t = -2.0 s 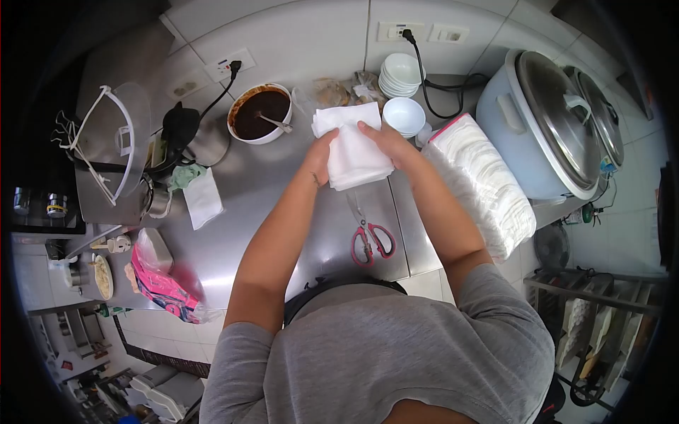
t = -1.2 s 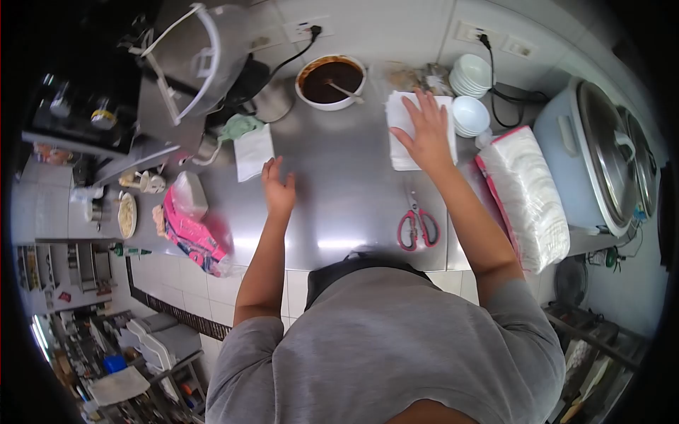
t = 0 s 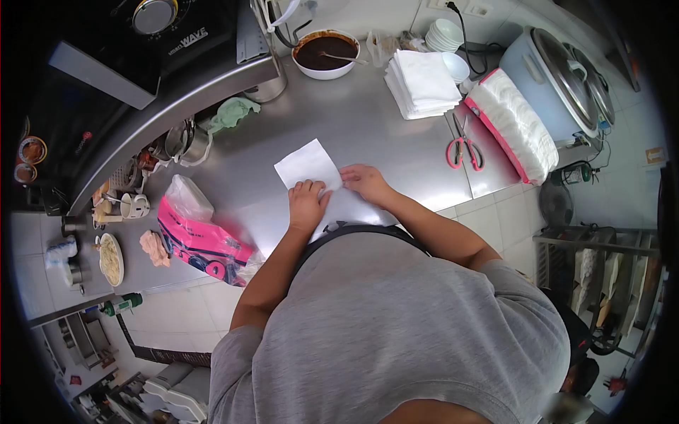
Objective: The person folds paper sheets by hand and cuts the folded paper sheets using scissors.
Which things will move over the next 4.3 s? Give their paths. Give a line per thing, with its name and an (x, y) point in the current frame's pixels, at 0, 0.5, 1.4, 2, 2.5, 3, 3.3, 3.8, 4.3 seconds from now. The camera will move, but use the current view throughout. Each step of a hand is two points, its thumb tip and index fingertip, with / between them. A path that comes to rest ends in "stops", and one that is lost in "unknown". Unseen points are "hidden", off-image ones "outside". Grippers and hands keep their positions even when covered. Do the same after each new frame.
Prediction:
white paper napkin: (308, 167) (322, 170) (330, 169) (331, 187) (314, 202) (372, 176) (352, 165) (336, 196) (336, 196)
pink and clear plastic napkin bag: (202, 238) (202, 238) (202, 238) (202, 238) (202, 238) (202, 238) (202, 238) (189, 223) (186, 251)
stack of folded white napkins: (190, 199) (190, 199) (190, 199) (190, 199) (190, 199) (190, 199) (190, 199) (186, 202) (217, 236)
left hand: (328, 191)/(323, 188) (321, 194)/(321, 193) (339, 198)/(332, 199) (296, 206)/(287, 204) (280, 220)/(279, 204) (281, 197)/(275, 185) (265, 232)/(245, 216) (184, 248)/(186, 247) (114, 273)/(117, 263)
right hand: (346, 185)/(340, 173) (337, 173)/(334, 163) (342, 172)/(346, 156) (341, 162)/(346, 151) (333, 175)/(325, 170) (351, 186)/(344, 163) (346, 164)/(346, 141) (211, 251)/(197, 223) (146, 242)/(132, 231)

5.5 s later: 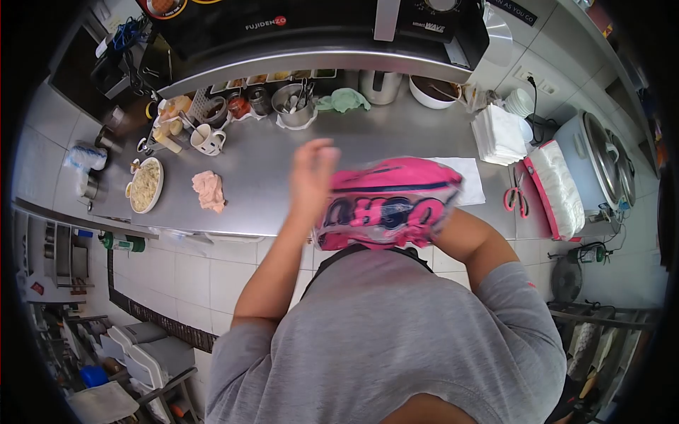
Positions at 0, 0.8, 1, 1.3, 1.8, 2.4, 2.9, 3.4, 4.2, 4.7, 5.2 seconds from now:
white paper napkin: (465, 180) (465, 180) (465, 180) (465, 180) (465, 180) (465, 180) (448, 192) (443, 186) (460, 185) stops
pink and clear plastic napkin bag: (387, 201) (385, 209) (296, 166) (290, 192) (336, 189) (352, 160) stops
stack of folded white napkins: (366, 201) (403, 199) (510, 113) (397, 165) (333, 166) (342, 167) (341, 168) (344, 150) stops
white paper napkin: hidden hidden hidden hidden hidden hidden hidden hidden (396, 157) (463, 181) (456, 188)
left hand: (331, 151)/(325, 144) (296, 183)/(303, 183) (231, 208)/(236, 207) (263, 180)/(265, 182) (303, 188)/(300, 175) (331, 200)/(336, 187) (323, 189)/(324, 187) (333, 162)/(328, 164) (404, 173)/(397, 159) (456, 170)/(459, 185) (451, 172)/(455, 180)
right hand: (340, 209)/(327, 173) (374, 197)/(381, 152) (514, 132)/(530, 120) (444, 150)/(430, 136) (335, 176)/(337, 147) (350, 147)/(355, 135) (446, 204)/(456, 190) (424, 194)/(445, 178) (402, 166)/(400, 169) (468, 185)/(462, 187) (466, 181)/(462, 185)

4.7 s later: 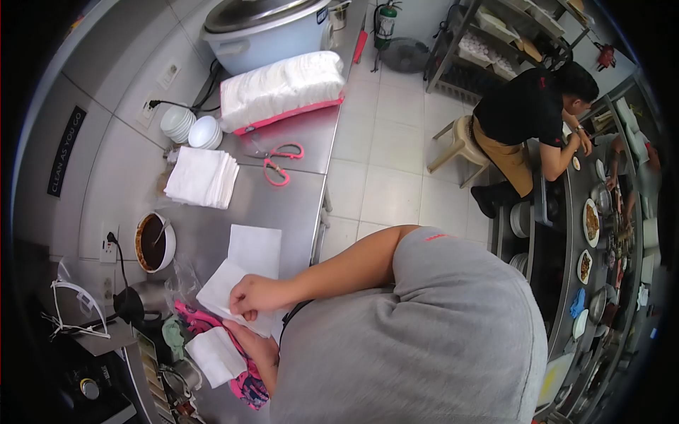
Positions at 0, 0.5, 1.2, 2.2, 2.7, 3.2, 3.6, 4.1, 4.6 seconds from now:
white paper napkin: (233, 297) (199, 330) (234, 312) (216, 306) (214, 304) (221, 311) (214, 307) (209, 314) (209, 314)
left hand: (219, 322)/(238, 303) (224, 318)/(234, 304) (247, 316)/(247, 313) (248, 319)/(252, 325) (246, 317)/(251, 324) (245, 319)/(244, 326) (222, 321)/(219, 318) (245, 299)/(237, 290) (216, 366)/(215, 369)
right hand: (234, 312)/(237, 315) (231, 304)/(235, 310) (250, 263)/(245, 247) (251, 238)/(242, 228) (250, 236)/(242, 228) (248, 265)/(234, 264) (251, 264)/(238, 263) (250, 265)/(237, 264) (251, 297)/(237, 290)

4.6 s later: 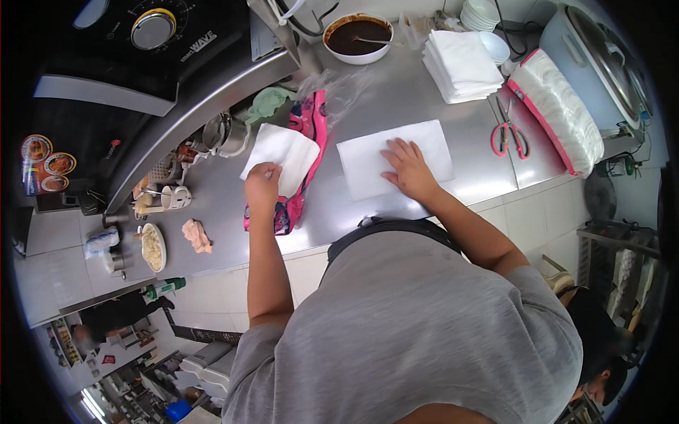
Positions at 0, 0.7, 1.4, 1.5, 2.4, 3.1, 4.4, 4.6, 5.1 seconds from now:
white paper napkin: hidden (326, 174) (365, 197) (396, 193) (404, 147) (408, 149) (417, 147) stops
white paper napkin: hidden hidden hidden hidden hidden hidden hidden (284, 149) (341, 160)
left hand: (279, 168)/(273, 168) (243, 170)/(255, 152) (365, 189)/(361, 160) (363, 191)/(356, 177) (350, 155)/(345, 160) (352, 157)/(344, 159) (276, 162)/(275, 160) (271, 154)/(274, 153) (302, 167)/(320, 147)
right hand: (386, 172)/(385, 152) (368, 160)/(372, 104) (377, 198)/(368, 187) (415, 189)/(404, 171) (441, 142)/(442, 125) (443, 141)/(445, 123) (375, 207)/(361, 180) (362, 197)/(352, 164) (374, 144)/(374, 147)

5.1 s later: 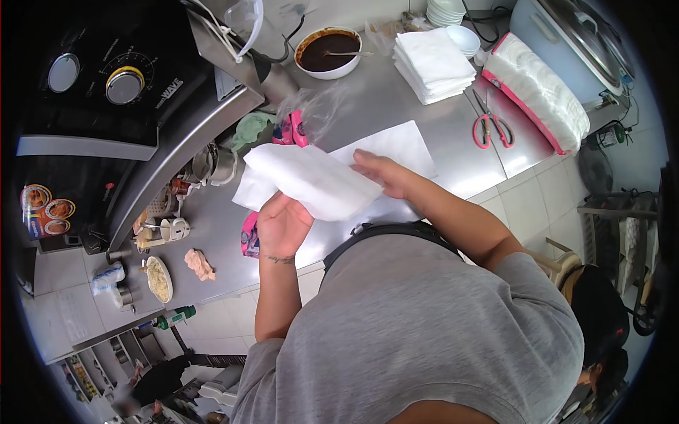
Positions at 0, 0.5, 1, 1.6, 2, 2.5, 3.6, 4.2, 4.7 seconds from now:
white paper napkin: (314, 181) (360, 167) (375, 164) (371, 165) (371, 165) (371, 165) hidden hidden hidden
left hand: (284, 191)/(298, 169) (318, 176)/(319, 169) (336, 176)/(335, 183) (337, 179)/(330, 185) (277, 188)/(266, 183) (261, 185)/(259, 186) (313, 174)/(317, 174) (321, 167)/(317, 172) (324, 166)/(316, 170)
right hand: (353, 158)/(356, 159) (403, 146)/(400, 125) (416, 134)/(418, 112) (377, 170)/(372, 146) (366, 177)/(360, 152) (366, 177)/(360, 152) (401, 138)/(401, 114) (410, 145)/(414, 125) (413, 144)/(414, 123)

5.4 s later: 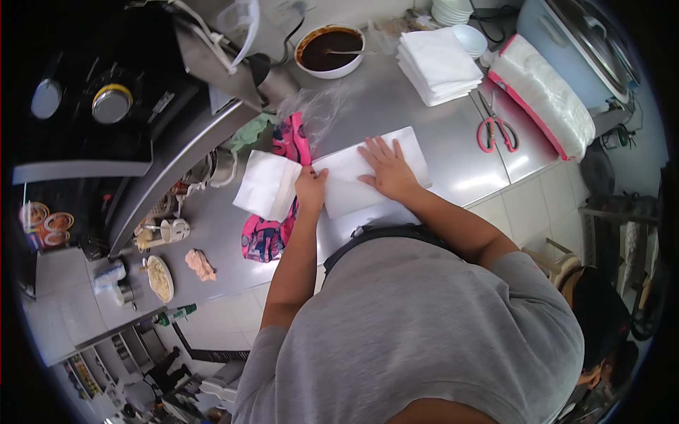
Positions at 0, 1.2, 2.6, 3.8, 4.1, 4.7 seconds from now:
white paper napkin: hidden hidden hidden (266, 182) (307, 210) (355, 176)
left hand: (325, 171)/(314, 170) (267, 188)/(264, 187) (279, 187)/(271, 189) (257, 186)/(259, 183) (293, 211)/(303, 213) (310, 184)/(311, 181)

